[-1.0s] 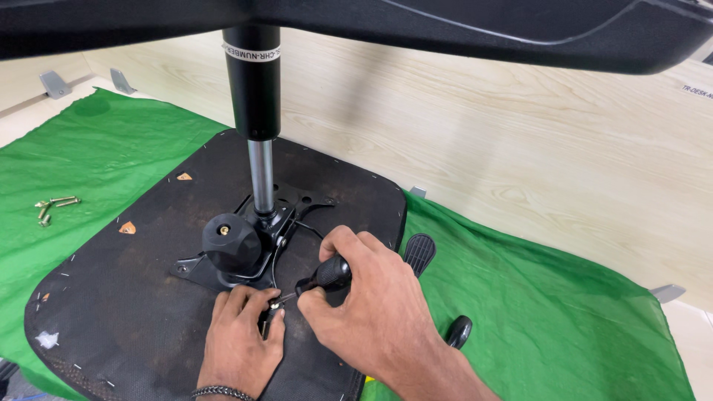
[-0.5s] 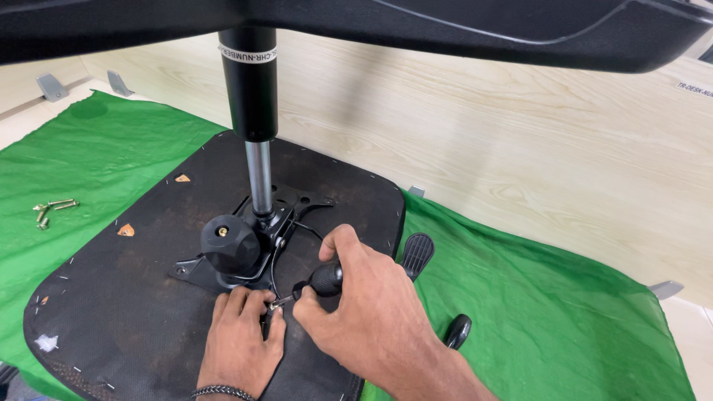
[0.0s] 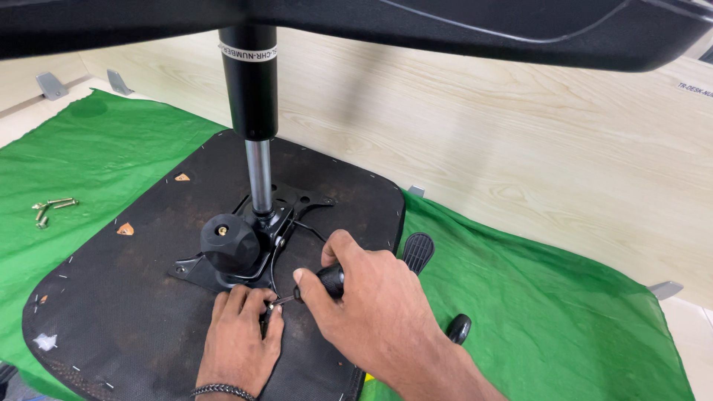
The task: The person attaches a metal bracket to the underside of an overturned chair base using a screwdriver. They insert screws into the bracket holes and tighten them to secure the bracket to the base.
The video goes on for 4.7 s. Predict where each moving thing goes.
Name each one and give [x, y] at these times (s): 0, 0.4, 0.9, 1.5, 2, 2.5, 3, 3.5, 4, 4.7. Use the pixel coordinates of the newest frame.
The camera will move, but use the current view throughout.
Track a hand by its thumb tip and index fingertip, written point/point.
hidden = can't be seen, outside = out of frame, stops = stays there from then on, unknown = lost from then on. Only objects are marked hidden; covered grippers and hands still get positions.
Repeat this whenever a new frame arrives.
black-handled screwdriver: [319, 284] [317, 279] [317, 282] [318, 282] [318, 276] [326, 270] [331, 250] [308, 248] [310, 249] [311, 257]
right hand: [308, 283]/[338, 273] [316, 297]/[330, 264] [315, 271]/[339, 248] [305, 287]/[336, 257] [313, 284]/[329, 247] [305, 281]/[320, 262] [319, 265]/[317, 250] [296, 271]/[296, 248] [291, 272]/[295, 253] [286, 277]/[293, 258]

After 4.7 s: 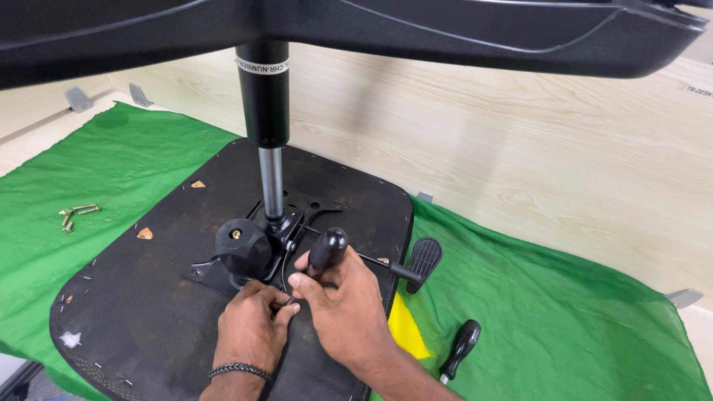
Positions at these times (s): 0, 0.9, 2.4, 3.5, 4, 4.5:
black-handled screwdriver: [320, 261] [328, 258] [315, 255] [296, 253] [301, 241] [304, 241]
left hand: [297, 308]/[285, 302] [306, 301]/[291, 300] [298, 300]/[291, 296] [289, 291]/[284, 284] [291, 285]/[290, 280] [297, 286]/[284, 286]
right hand: [295, 280]/[303, 262] [307, 275]/[320, 260] [297, 281]/[298, 259] [279, 277]/[281, 259] [289, 268]/[281, 240] [292, 268]/[288, 246]

